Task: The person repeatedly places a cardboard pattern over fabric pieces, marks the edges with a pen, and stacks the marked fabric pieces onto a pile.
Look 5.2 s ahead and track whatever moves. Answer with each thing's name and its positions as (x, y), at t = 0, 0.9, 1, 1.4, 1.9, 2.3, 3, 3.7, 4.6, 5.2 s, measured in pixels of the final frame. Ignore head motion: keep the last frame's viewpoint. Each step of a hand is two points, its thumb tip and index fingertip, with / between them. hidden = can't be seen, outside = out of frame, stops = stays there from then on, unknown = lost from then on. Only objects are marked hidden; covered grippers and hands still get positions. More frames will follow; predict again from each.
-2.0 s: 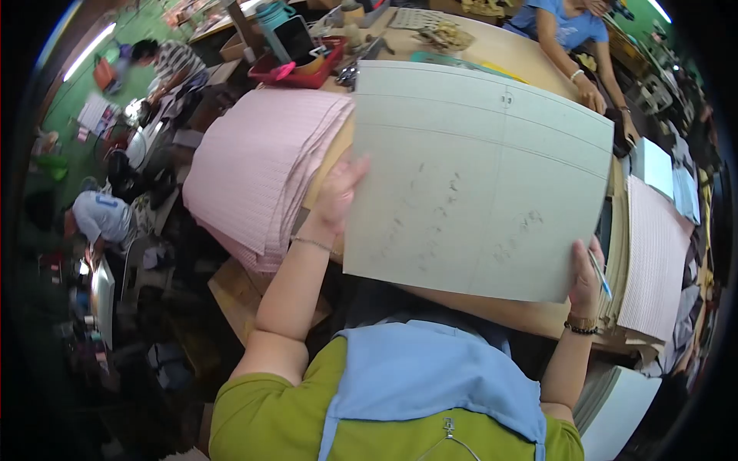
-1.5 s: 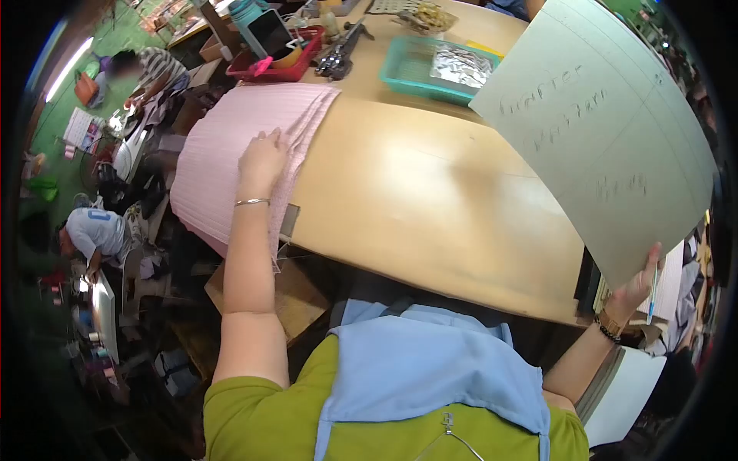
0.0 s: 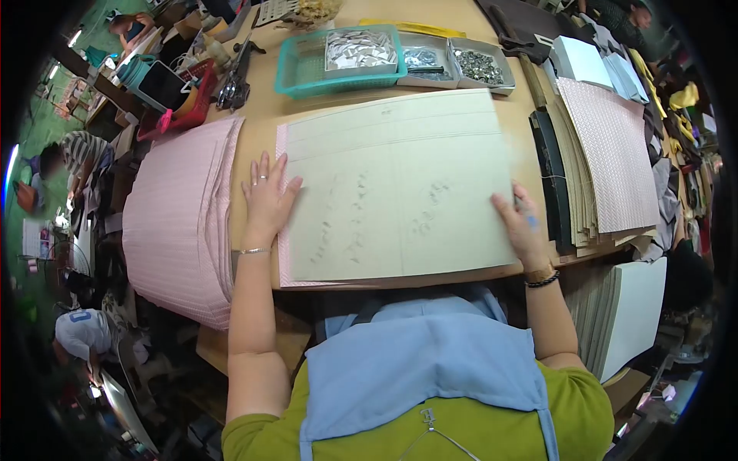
blue ballpoint pen: (526, 212) (483, 158) (483, 156) (484, 156) (483, 155) (483, 155) (483, 156) (483, 154) (449, 106) (462, 139)
left hand: (299, 180)/(280, 158) (304, 188)/(280, 156) (304, 189)/(280, 156) (304, 189)/(279, 156) (305, 188)/(278, 157) (305, 188)/(278, 158) (305, 187)/(278, 156) (305, 184)/(277, 154) (360, 186)/(335, 148) (362, 189)/(337, 149)
right hand: (492, 197)/(496, 176) (462, 163)/(473, 136) (462, 161)/(475, 132) (462, 161)/(475, 128) (462, 159)/(471, 135) (463, 161)/(471, 138) (462, 160)/(472, 137) (459, 159)/(472, 126) (436, 93)/(416, 91) (442, 142)/(457, 122)

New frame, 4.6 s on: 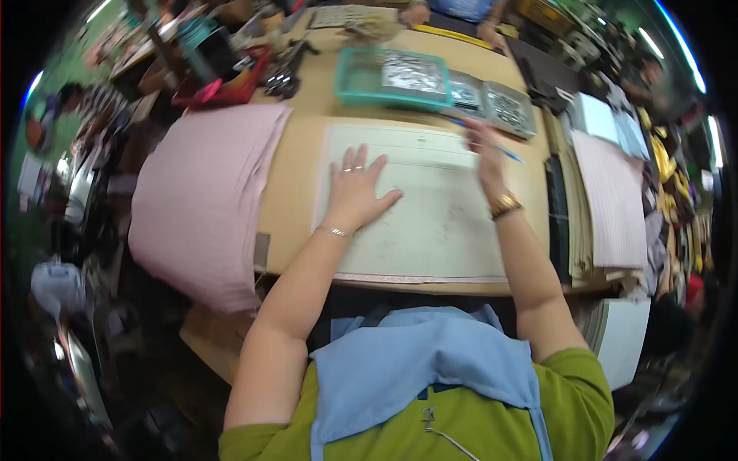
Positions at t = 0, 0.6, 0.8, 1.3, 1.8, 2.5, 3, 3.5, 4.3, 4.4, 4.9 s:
blue ballpoint pen: (487, 139) (489, 170) (490, 171) (392, 111) (352, 106) (390, 115) (536, 147) (523, 144) (531, 148) (510, 140) (445, 126)
left hand: (398, 194)/(380, 156) (398, 198)/(381, 157) (398, 197)/(381, 157) (399, 196)/(379, 156) (396, 194)/(370, 155) (400, 196)/(378, 156) (461, 195)/(460, 155) (488, 204)/(490, 157) (472, 188)/(461, 144) (429, 182)/(414, 140) (382, 199)/(364, 151)
right hand: (480, 126)/(461, 122) (473, 169)/(486, 155) (475, 170)/(488, 154) (369, 114)/(366, 115) (332, 119)/(338, 119) (365, 119)/(366, 118) (518, 143)/(516, 145) (508, 144)/(508, 144) (511, 139)/(508, 137) (491, 136)/(489, 136) (429, 135)/(430, 135)

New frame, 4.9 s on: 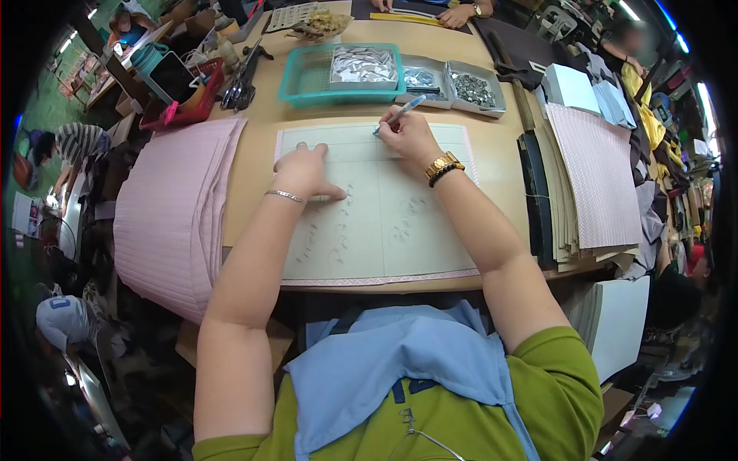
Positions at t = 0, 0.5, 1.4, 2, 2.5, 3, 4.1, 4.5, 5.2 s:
blue ballpoint pen: (398, 115) (398, 115) (401, 111) (378, 171) (308, 277) (330, 273) (495, 268) (478, 251) (486, 239)
left hand: (338, 201)/(317, 153) (339, 202)/(318, 151) (339, 200)/(318, 155) (341, 198)/(320, 151) (342, 198)/(321, 149) (342, 197)/(320, 151) (338, 197)/(320, 148) (340, 198)/(319, 150) (309, 205)/(288, 175)
right hand: (380, 127)/(383, 127) (381, 126)/(383, 128) (383, 123)/(387, 125) (351, 185)/(349, 184) (295, 286)/(292, 280) (315, 283)/(311, 279) (470, 271)/(470, 269) (453, 254)/(449, 251) (470, 239)/(477, 222)

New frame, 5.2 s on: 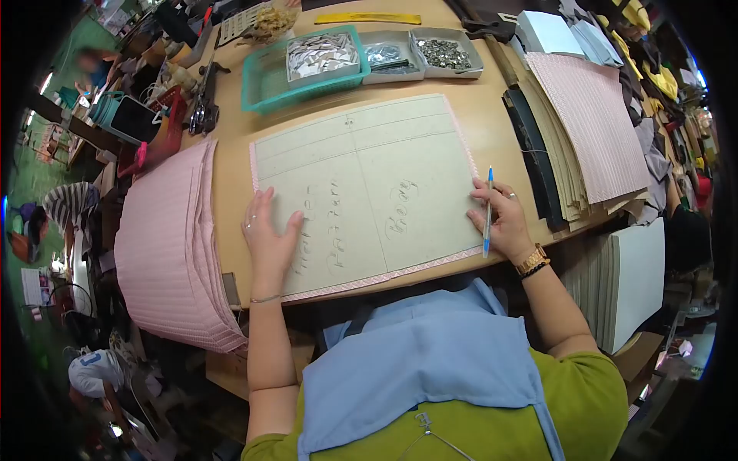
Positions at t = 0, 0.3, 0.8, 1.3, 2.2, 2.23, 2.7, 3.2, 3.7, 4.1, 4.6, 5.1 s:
cardboard pattern with handwriting: (364, 191) (350, 207) (118, 218) (128, 218) (146, 217) (145, 214) (158, 192) (275, 157) (351, 172) (541, 50) (578, 53) (536, 72)
blue ballpoint pen: (488, 212) (484, 216) (479, 199) (479, 194) (476, 186) (479, 185) (674, 110) (614, 133) (531, 196) (641, 197) stops
pink patterned fabric piece: (364, 194) (364, 194) (364, 194) (364, 194) (368, 192) (371, 190) (610, 120) (589, 122) stops
pink patterned fabric piece: (164, 248) (164, 248) (164, 248) (164, 248) (164, 248) (164, 248) (164, 248) (164, 248) (164, 248) (164, 259) (324, 214) (381, 191)
left hand: (295, 214)/(267, 189) (255, 218)/(249, 205) (109, 352)/(109, 325) unknown
right hand: (471, 215)/(474, 195) (472, 217)/(473, 199) (462, 202)/(471, 178) (460, 201)/(473, 171) (473, 190)/(473, 184) (480, 185)/(478, 179) (669, 107)/(671, 106) (603, 116)/(606, 114) (483, 176)/(477, 168) (635, 151)/(626, 135) (659, 161)/(656, 146) (634, 150)/(623, 133)

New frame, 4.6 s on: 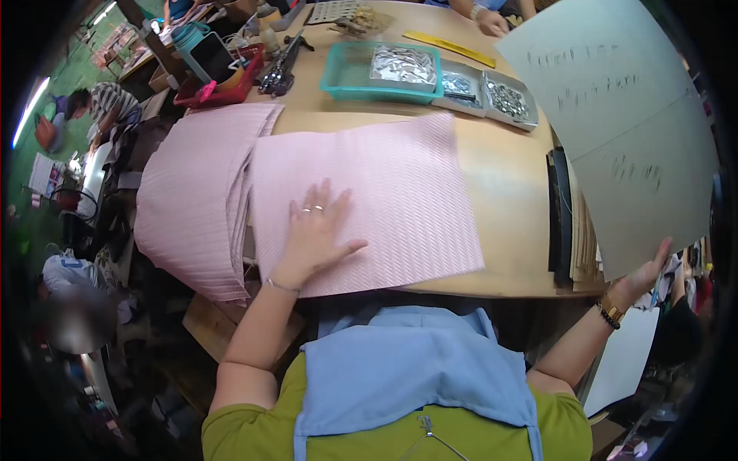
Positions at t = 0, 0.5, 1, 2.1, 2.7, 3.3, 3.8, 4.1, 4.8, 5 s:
cardboard pattern with handwriting: (623, 133) (583, 139) (609, 153) (645, 165) (476, 206) (427, 204) stops
blue ballpoint pen: (647, 270) (649, 268) (656, 277) (661, 307) (590, 248) (525, 220) (525, 221) (532, 188) (518, 167) (517, 167)
pink patterned fabric piece: (363, 205) (422, 201) (419, 203) (396, 196) (422, 208) stops
left hand: (361, 241)/(346, 194) (407, 231)/(393, 180) (385, 217)/(374, 173) (381, 276)/(387, 284) (361, 189)/(357, 158) (353, 185)/(334, 149) (349, 182)/(336, 156) (347, 183)/(337, 157) (348, 184)/(345, 161) (351, 186)/(347, 162)
right hand: (668, 241)/(668, 228) (648, 226)/(642, 210) (660, 231)/(656, 216) (678, 269)/(679, 258) (567, 224)/(562, 217) (508, 210)/(522, 189) (505, 213)/(517, 192) (511, 184)/(525, 167) (496, 168)/(510, 153) (499, 168)/(511, 153)

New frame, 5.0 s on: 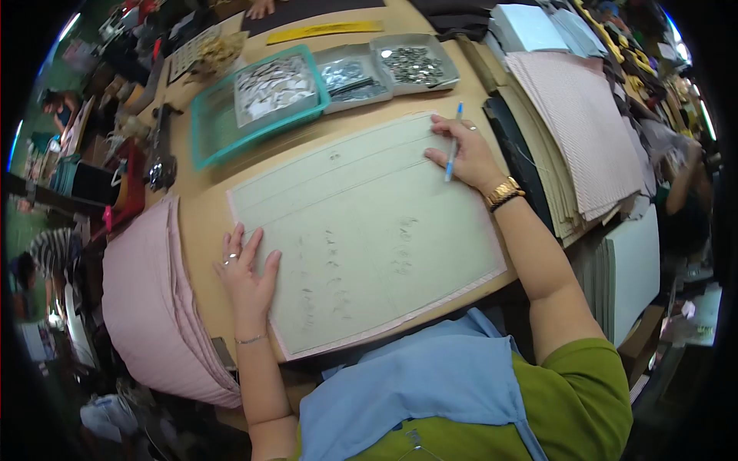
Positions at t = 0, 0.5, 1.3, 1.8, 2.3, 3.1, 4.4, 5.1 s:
blue ballpoint pen: (453, 143) (456, 142) (454, 142) (475, 107) (246, 159) (242, 171) (469, 101) (411, 104)
left hand: (279, 257)/(262, 233) (278, 257)/(260, 234) (314, 239)/(290, 207) (332, 243)/(298, 206) (333, 245)/(289, 209) (332, 245)/(293, 210) (447, 186)/(431, 134) (326, 226)/(291, 174)
right hand: (431, 154)/(439, 129) (430, 153)/(434, 129) (430, 155)/(437, 133) (484, 92)/(449, 85) (229, 184)/(236, 180) (230, 197)/(235, 190) (446, 108)/(445, 109) (382, 118)/(380, 117)

